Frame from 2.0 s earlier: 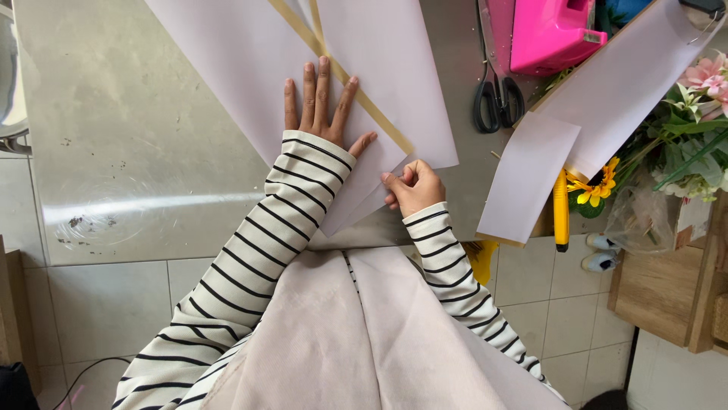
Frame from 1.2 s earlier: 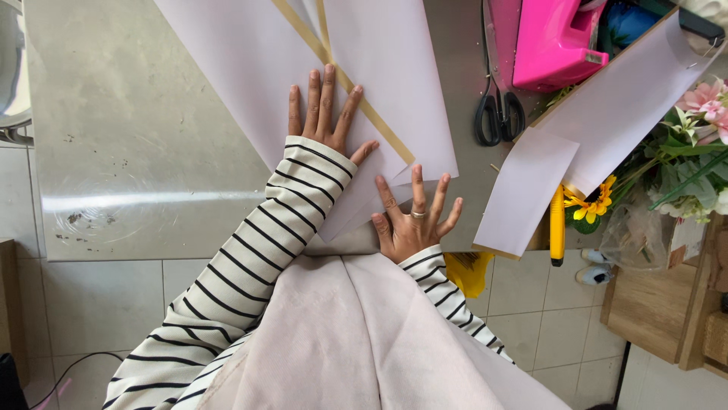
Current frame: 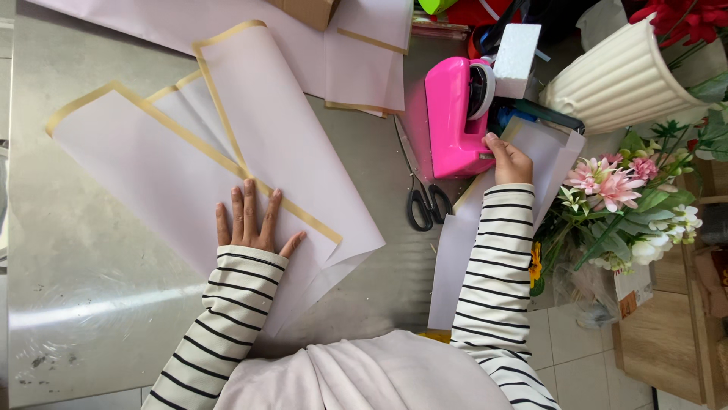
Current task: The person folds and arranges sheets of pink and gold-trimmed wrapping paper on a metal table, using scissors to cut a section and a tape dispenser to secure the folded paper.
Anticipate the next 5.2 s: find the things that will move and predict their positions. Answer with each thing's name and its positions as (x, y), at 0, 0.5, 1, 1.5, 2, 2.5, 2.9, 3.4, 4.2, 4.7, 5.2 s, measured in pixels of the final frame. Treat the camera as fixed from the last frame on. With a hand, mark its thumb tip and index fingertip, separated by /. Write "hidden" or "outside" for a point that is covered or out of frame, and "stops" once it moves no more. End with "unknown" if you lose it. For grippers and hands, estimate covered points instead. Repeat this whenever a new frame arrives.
folded pink gold-trimmed wrapping paper: (241, 175) (244, 175) (247, 179) (247, 184) (247, 184) (247, 183) (249, 184) stops
right hand: (489, 134)/(487, 139) (491, 162)/(486, 167) (352, 229)/(354, 222) (339, 239)/(358, 203) (339, 240)/(369, 193) (520, 152)/(523, 145) (488, 131)/(494, 134) (493, 157)/(488, 160) (367, 237)/(363, 235) (366, 241)/(391, 221) (371, 277)/(361, 251)

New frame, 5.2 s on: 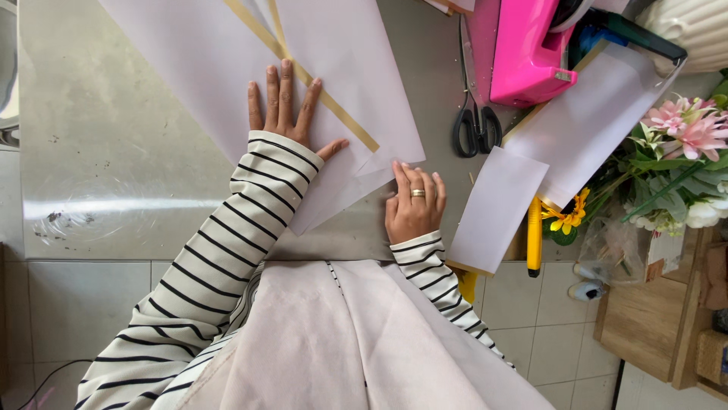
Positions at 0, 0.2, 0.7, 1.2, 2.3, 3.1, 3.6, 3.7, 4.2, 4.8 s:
folded pink gold-trimmed wrapping paper: (288, 66) (290, 63) (284, 63) (284, 57) (282, 57) (283, 60) (278, 55) (277, 55) (290, 67) (286, 65)
left hand: (349, 143)/(317, 77) (349, 143)/(317, 76) (356, 134)/(315, 72) (354, 133)/(316, 69) (356, 131)/(314, 68) (354, 136)/(317, 72) (354, 135)/(317, 72) (354, 134)/(316, 71) stops
right hand: (401, 194)/(396, 163) (450, 156)/(440, 141) (567, 62)/(569, 72) (570, 83)/(568, 91) (341, 184)/(351, 190) (568, 107)/(569, 105) (568, 54)/(568, 63) (566, 73)/(564, 81) (406, 150)/(404, 154) (330, 207)/(297, 168)

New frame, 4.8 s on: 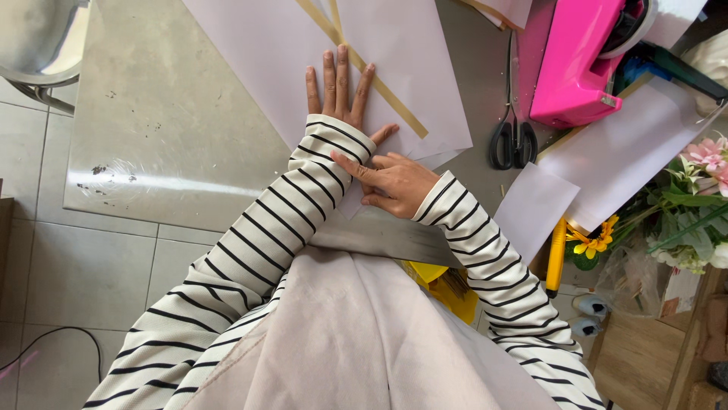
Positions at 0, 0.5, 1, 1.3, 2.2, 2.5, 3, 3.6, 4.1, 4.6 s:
folded pink gold-trimmed wrapping paper: (341, 57) (341, 57) (343, 55) (340, 46) (359, 112) (361, 106) (356, 98) (356, 98) (349, 75) (346, 79)
left hand: (398, 128)/(371, 62) (400, 128)/(370, 62) (400, 131)/(371, 64) (400, 132)/(373, 66) (382, 192)/(385, 126) (384, 189)/(380, 130) (384, 189)/(384, 119) (383, 186)/(383, 119) (364, 99)/(359, 48) (347, 62)/(340, 10)
right hand: (362, 200)/(338, 156) (363, 196)/(345, 141) (359, 231)/(358, 201) (389, 198)/(382, 172) (423, 20)/outside (326, 93)/(311, 48) outside (258, 76)/(216, 46) (366, 72)/(361, 23) (361, 76)/(361, 28)

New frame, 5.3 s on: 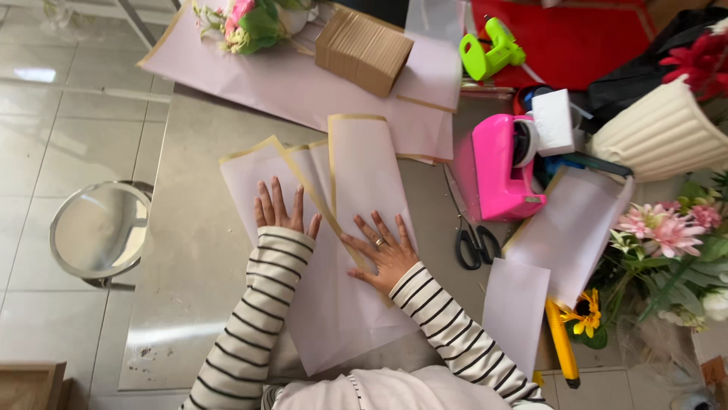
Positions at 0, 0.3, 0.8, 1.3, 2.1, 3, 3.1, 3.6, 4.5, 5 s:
folded pink gold-trimmed wrapping paper: (330, 239) (357, 224) (361, 213) (359, 213) (356, 220) (348, 217) stops
left hand: (324, 220)/(305, 189) (363, 321)/(373, 300) (370, 340)/(374, 304) (343, 335)/(362, 313) (348, 317)/(357, 304) (354, 305)/(364, 278) (354, 308)/(365, 279) (358, 313)/(365, 279) (336, 327)/(348, 321) (347, 320)/(348, 318)
right hand: (348, 275)/(342, 237) (375, 256)/(373, 220) (374, 322)/(372, 291) (378, 335)/(372, 304) (352, 339)/(359, 317) (338, 356)/(341, 331) (339, 349)/(338, 337) (350, 333)/(344, 337) (354, 337)/(355, 331) (360, 324)/(369, 327)

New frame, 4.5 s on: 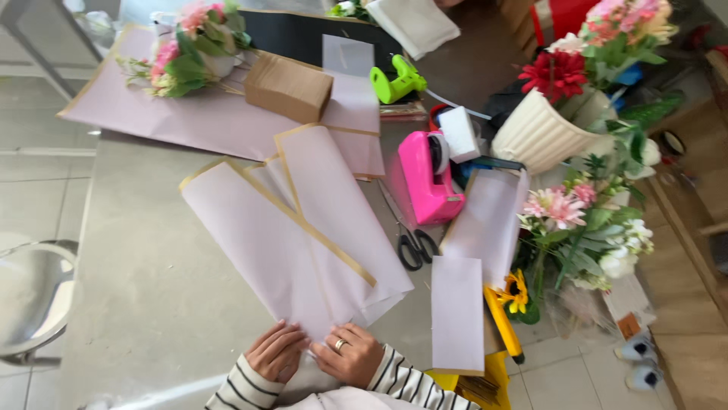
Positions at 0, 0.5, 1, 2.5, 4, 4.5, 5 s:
folded pink gold-trimmed wrapping paper: (300, 230) (299, 234) (297, 236) (301, 236) stops
left hand: (295, 347)/(307, 338) (306, 337)/(306, 336) (294, 329)/(295, 331) (304, 317)/(290, 307) (326, 260)/(312, 227) stops
right hand: (313, 349)/(314, 344) (318, 337)/(329, 340) (331, 342)/(342, 339) (331, 307)/(332, 294) (324, 219)/(319, 200) (305, 186)/(307, 162) (316, 198)/(314, 192)

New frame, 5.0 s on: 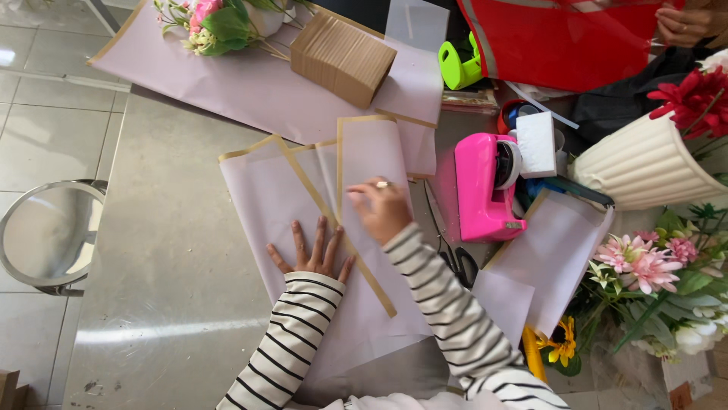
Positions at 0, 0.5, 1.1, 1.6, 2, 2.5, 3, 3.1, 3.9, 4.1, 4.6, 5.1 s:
left hand: (351, 260)/(341, 228) (351, 259)/(341, 227) (352, 259)/(341, 229) (352, 259)/(347, 231) (354, 261)/(350, 234) (351, 260)/(346, 229) (351, 260)/(354, 234) stops
right hand: (352, 197)/(352, 189) (516, 216)/(519, 216) (523, 218)/(524, 225) (488, 237)/(482, 238) (342, 225)/(344, 221) (343, 205)/(343, 202) (338, 210)/(340, 207) (340, 205)/(341, 197) (344, 172)/(349, 160) (336, 217)/(337, 211) (333, 225)/(337, 218) (330, 222)/(353, 198)

